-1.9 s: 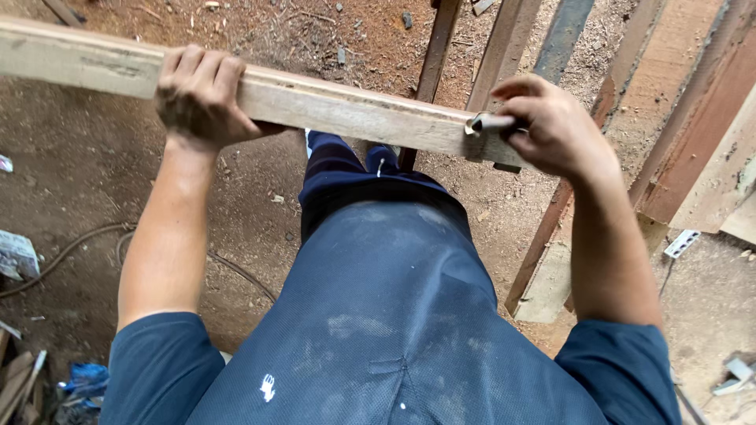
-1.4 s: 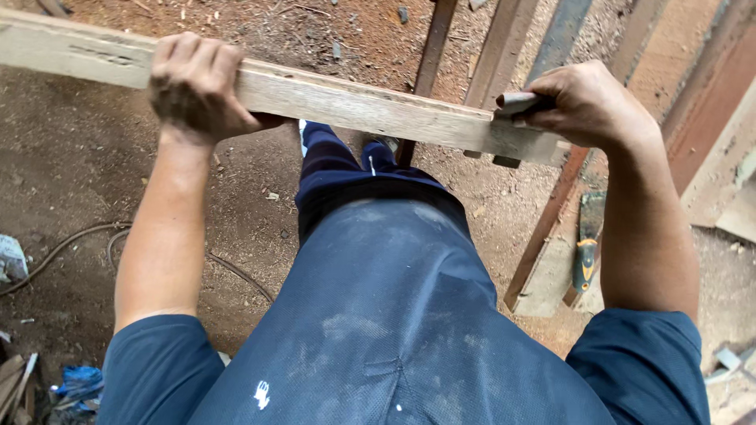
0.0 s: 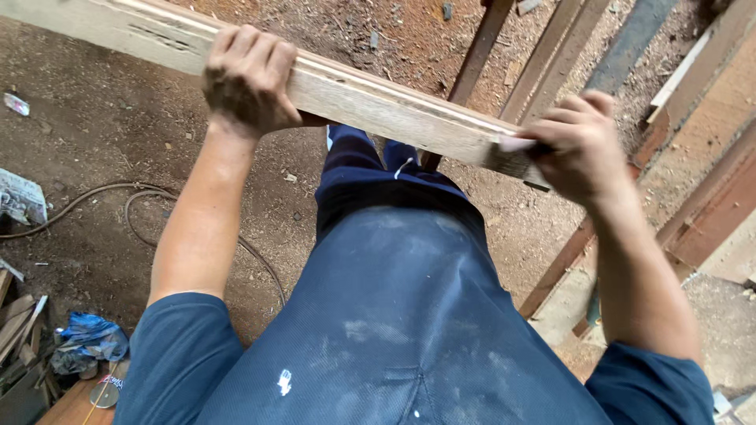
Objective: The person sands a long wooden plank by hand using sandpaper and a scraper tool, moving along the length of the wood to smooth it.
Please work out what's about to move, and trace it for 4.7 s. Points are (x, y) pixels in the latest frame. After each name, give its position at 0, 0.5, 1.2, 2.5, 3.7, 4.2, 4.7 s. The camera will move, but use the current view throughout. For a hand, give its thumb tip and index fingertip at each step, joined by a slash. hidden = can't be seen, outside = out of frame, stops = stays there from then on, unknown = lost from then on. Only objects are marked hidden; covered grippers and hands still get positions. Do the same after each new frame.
long wooden plank: (301, 83) (308, 85) (302, 85) (212, 94) hidden (263, 101) (223, 79)
folded piece of sandpaper: (515, 150) (497, 134) (430, 122) (272, 119) (198, 60) (196, 83) (275, 93)
left hand: (280, 60)/(280, 59) (331, 93)/(282, 61) (277, 65)/(279, 59) (68, 32)/(79, 27) unknown
right hand: (511, 132)/(520, 141) (495, 116)/(500, 122) (429, 111)/(442, 112) (271, 118)/(277, 106) (215, 53)/(221, 54) (196, 75)/(207, 66) (272, 72)/(272, 75)

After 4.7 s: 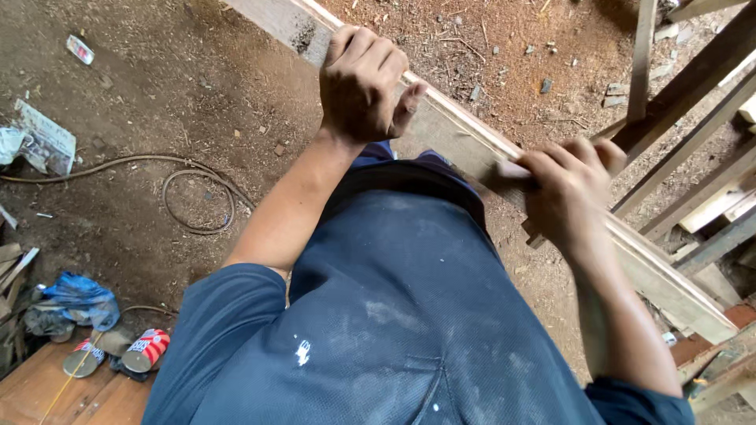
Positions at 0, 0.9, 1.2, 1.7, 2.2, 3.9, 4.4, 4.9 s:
long wooden plank: (484, 157) (509, 191) (495, 190) (479, 192) (402, 125) hidden (468, 136) (406, 106)
folded piece of sandpaper: (508, 176) (404, 74) (469, 141) (377, 119) (425, 140) (464, 119) (348, 18) (277, 6)
left hand: (417, 86)/(397, 72) (385, 36)/(378, 48) (354, 31)/(345, 54) (354, 106)/(363, 81) outside unknown
right hand: (515, 158)/(514, 161) (427, 79)/(433, 80) (474, 145)/(485, 146) (376, 123)/(391, 110) (426, 139)/(427, 124) (466, 115)/(460, 101) (356, 30)/(373, 27) (271, 3)/outside

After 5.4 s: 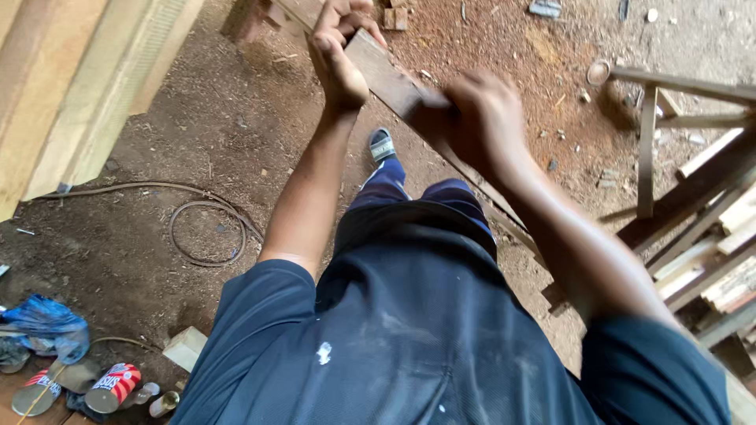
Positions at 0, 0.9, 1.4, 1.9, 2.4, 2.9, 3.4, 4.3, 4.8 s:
long wooden plank: (508, 201) (537, 224) (544, 232) (569, 251) (569, 258) (573, 264) (566, 259) (559, 228) (556, 216)
folded piece of sandpaper: (432, 109) (563, 265) (594, 272) (500, 145) (494, 181) (572, 259) (599, 301) (463, 106) (583, 235)
left hand: (325, 47)/(368, 6) (332, 34)/(377, 26) (337, 22)/(376, 20) (419, 20)/(423, 33) (447, 36)/(438, 52) (449, 33)/(442, 48) (439, 40)/(436, 50) (420, 3)/(426, 17) outside
right hand: (432, 107)/(449, 103) (569, 255)/(576, 240) (597, 264)/(615, 247) (514, 169)/(533, 141) (531, 209)/(555, 196) (518, 201)/(553, 195) (586, 266)/(640, 281) (411, 148)/(498, 113) (541, 235)/(615, 230)

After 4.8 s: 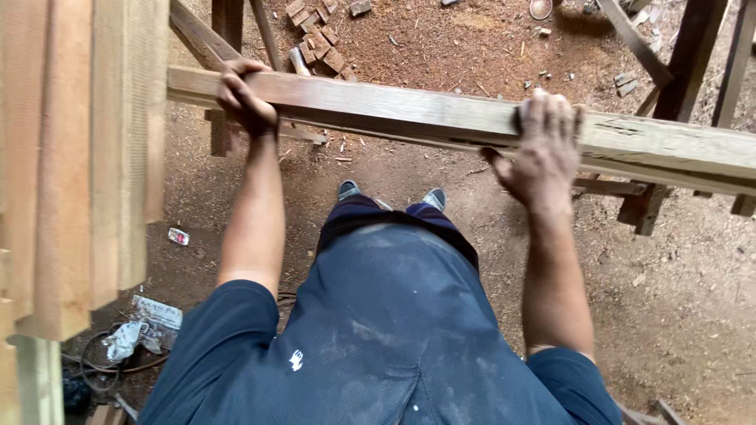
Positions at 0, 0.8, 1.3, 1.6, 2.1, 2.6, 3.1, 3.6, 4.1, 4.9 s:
long wooden plank: (502, 122) (584, 120) (534, 121) (497, 118) (500, 121) (495, 124) (505, 121) (503, 113) (508, 106) (531, 114)
folded piece of sandpaper: (527, 118) (530, 113) (527, 129) (532, 138) (351, 106) (367, 119) (465, 128) (384, 108) (329, 83) (511, 112)
left hand: (237, 67)/(258, 62) (513, 136)/(542, 99) (534, 160)/(510, 103) (522, 137)/(537, 106) (337, 107)/(328, 74) (339, 117)/(340, 83) (421, 137)/(448, 105) (316, 106)/(321, 84) (364, 81)/(360, 52) (477, 124)/(482, 97)
right hand: (497, 145)/(546, 93) (527, 148)/(568, 66) (549, 91)/(567, 110) (559, 84)/(568, 104) (541, 133)/(579, 104) (523, 150)/(573, 102) (526, 141)/(567, 101) (524, 138)/(571, 96) (527, 123)/(578, 102) (540, 132)/(588, 111)

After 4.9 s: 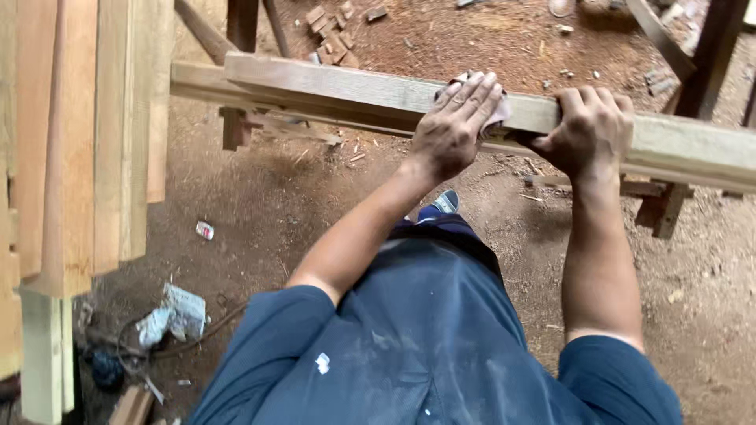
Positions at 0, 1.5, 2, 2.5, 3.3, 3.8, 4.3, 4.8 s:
long wooden plank: (514, 112) (503, 95) (529, 101) (535, 96) (517, 99) (514, 94) (502, 98) (538, 115)
folded piece of sandpaper: (490, 106) (596, 95) (508, 82) (401, 80) (587, 97) (584, 103) (586, 111) (648, 78)
left hand: (457, 117)/(463, 91) (567, 100)/(590, 83) (518, 89)/(524, 77) (433, 73)/(436, 61) (580, 108)/(579, 86) (577, 117)/(567, 74) (596, 139)/(580, 85) (532, 129)/(516, 81)
right hand: (522, 130)/(568, 110) (592, 94)/(608, 94) (572, 106)/(617, 95) (574, 91)/(614, 88) (604, 90)/(611, 83) (602, 85)/(602, 80) (578, 112)/(593, 60) (647, 96)/(666, 68)

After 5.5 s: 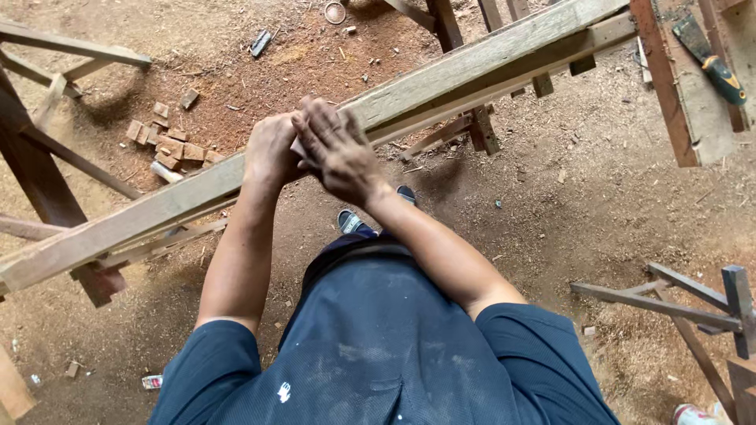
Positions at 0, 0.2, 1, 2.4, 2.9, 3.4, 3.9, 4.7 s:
long wooden plank: (343, 128) (320, 133) (324, 119) (357, 95) (361, 90) (364, 86) (361, 86) (335, 87)
folded piece of sandpaper: (317, 136) (339, 119) (570, 11) outside outside outside outside outside
left hand: (310, 153)/(301, 124) (320, 150)/(301, 126) (315, 143)/(303, 104) (370, 71)/(370, 68) (364, 78)/(368, 69) (364, 76)/(371, 62) (367, 79)/(373, 64) (362, 70)/(362, 69)
right hand: (304, 157)/(298, 117) (329, 133)/(316, 107) (533, 17)/outside outside outside outside outside outside

